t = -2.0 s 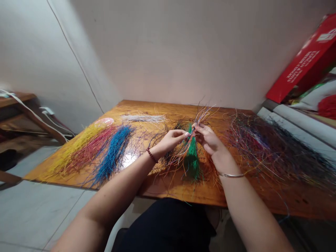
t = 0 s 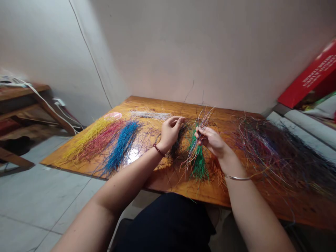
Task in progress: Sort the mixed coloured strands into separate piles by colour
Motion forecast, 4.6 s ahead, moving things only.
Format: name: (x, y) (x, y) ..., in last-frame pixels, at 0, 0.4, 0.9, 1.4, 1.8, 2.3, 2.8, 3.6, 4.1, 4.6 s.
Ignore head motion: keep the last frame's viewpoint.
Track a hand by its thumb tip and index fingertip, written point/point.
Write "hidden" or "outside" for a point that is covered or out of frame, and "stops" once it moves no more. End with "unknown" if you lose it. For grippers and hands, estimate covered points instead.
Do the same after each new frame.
thin olive-gold strand: (184, 120) (181, 118) (171, 114) (155, 111) (154, 111) (159, 110) (156, 111) (163, 120) (158, 112) (141, 109)
left hand: (184, 118)/(185, 121) (183, 118)/(183, 120) (173, 113)/(173, 116) (154, 110)/(155, 112) (154, 110)/(155, 112) (160, 111)/(162, 111) (156, 111)/(161, 114) (166, 122)/(166, 127) (159, 112)/(162, 119) (142, 108)/(147, 113)

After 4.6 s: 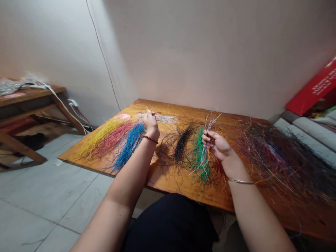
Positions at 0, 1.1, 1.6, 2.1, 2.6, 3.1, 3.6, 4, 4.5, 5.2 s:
thin dark strand: hidden hidden hidden hidden hidden hidden (195, 130) (189, 125) (174, 119) (155, 114)
left hand: (150, 112)/(155, 115) (152, 116)/(157, 117) (159, 119)/(158, 114) (189, 125)/(190, 125) (196, 130)/(196, 131) (196, 131)/(197, 133) (196, 131)/(195, 134) (190, 125)/(189, 128) (175, 118)/(176, 121) (155, 111)/(155, 114)
right hand: (205, 132)/(206, 135) (205, 131)/(205, 136) (205, 132)/(205, 136) (203, 132)/(203, 136) (198, 133)/(198, 138) (198, 133)/(198, 138) (198, 133)/(199, 138) stops

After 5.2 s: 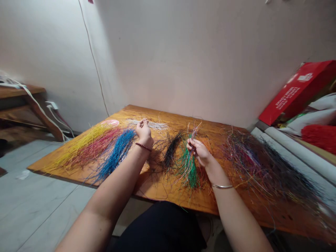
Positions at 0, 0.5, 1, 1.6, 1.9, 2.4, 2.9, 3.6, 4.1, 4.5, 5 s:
thin dark strand: (146, 121) (152, 120) (162, 119) (177, 128) (181, 132) (183, 135) (181, 134) (163, 94) (167, 95) (161, 98) (161, 133)
left hand: (145, 118)/(146, 121) (153, 118)/(152, 121) (161, 120)/(162, 120) (177, 129)/(178, 130) (182, 133)/(182, 134) (183, 135)/(183, 136) (181, 136)/(181, 135) (158, 96)/(157, 91) (162, 97)/(161, 93) (154, 103)/(155, 98) (159, 135)/(159, 132)

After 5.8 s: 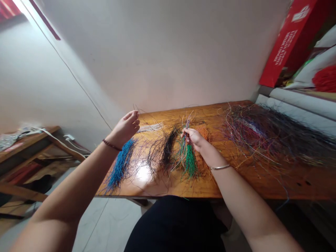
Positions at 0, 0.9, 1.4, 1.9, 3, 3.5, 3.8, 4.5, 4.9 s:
bunch of mixed coloured strands: (185, 136) (185, 137) (182, 138) (178, 140) (180, 141) stops
thin dark strand: (139, 111) (159, 130) hidden hidden hidden hidden hidden hidden hidden
left hand: (139, 116)/(138, 115) (162, 134)/(161, 133) (175, 132)/(177, 134) (177, 134)/(178, 137) (177, 135)/(178, 135) (178, 136)/(180, 134) (178, 136)/(179, 136) (179, 137)/(179, 138) (180, 138)/(180, 137)

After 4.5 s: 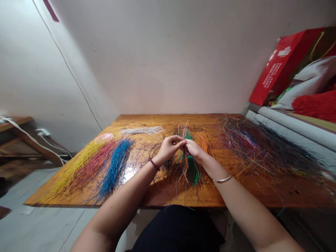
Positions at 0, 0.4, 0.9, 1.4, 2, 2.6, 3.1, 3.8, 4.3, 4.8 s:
left hand: (186, 142)/(184, 143) (187, 144)/(185, 143) (187, 144)/(186, 142) (188, 145)/(188, 143) (185, 141)/(183, 143) (182, 139)/(181, 141) (182, 138)/(181, 140) (167, 129)/(167, 132) (180, 136)/(181, 139) (170, 129)/(170, 130)

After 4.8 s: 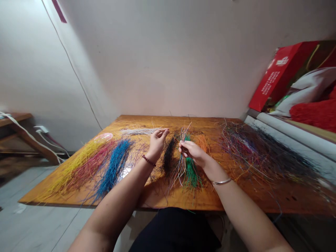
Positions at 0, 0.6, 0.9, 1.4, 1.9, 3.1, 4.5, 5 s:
bunch of mixed coloured strands: (182, 149) (182, 149) (183, 149) (182, 149) (183, 150) (240, 139) hidden hidden
thin orange strand: hidden hidden (180, 140) (171, 136) (154, 130) (183, 143) (204, 154) (204, 154)
left hand: (171, 131)/(170, 132) (178, 136)/(178, 137) (181, 139)/(182, 139) (173, 133)/(173, 134) (155, 124)/(156, 125) (185, 143)/(185, 145) (191, 154)/(192, 155) (190, 152)/(192, 154)
right hand: (179, 141)/(180, 148) (179, 142)/(180, 148) (179, 142)/(180, 147) (180, 142)/(179, 148) (180, 143)/(180, 148) (244, 129)/(249, 139) unknown

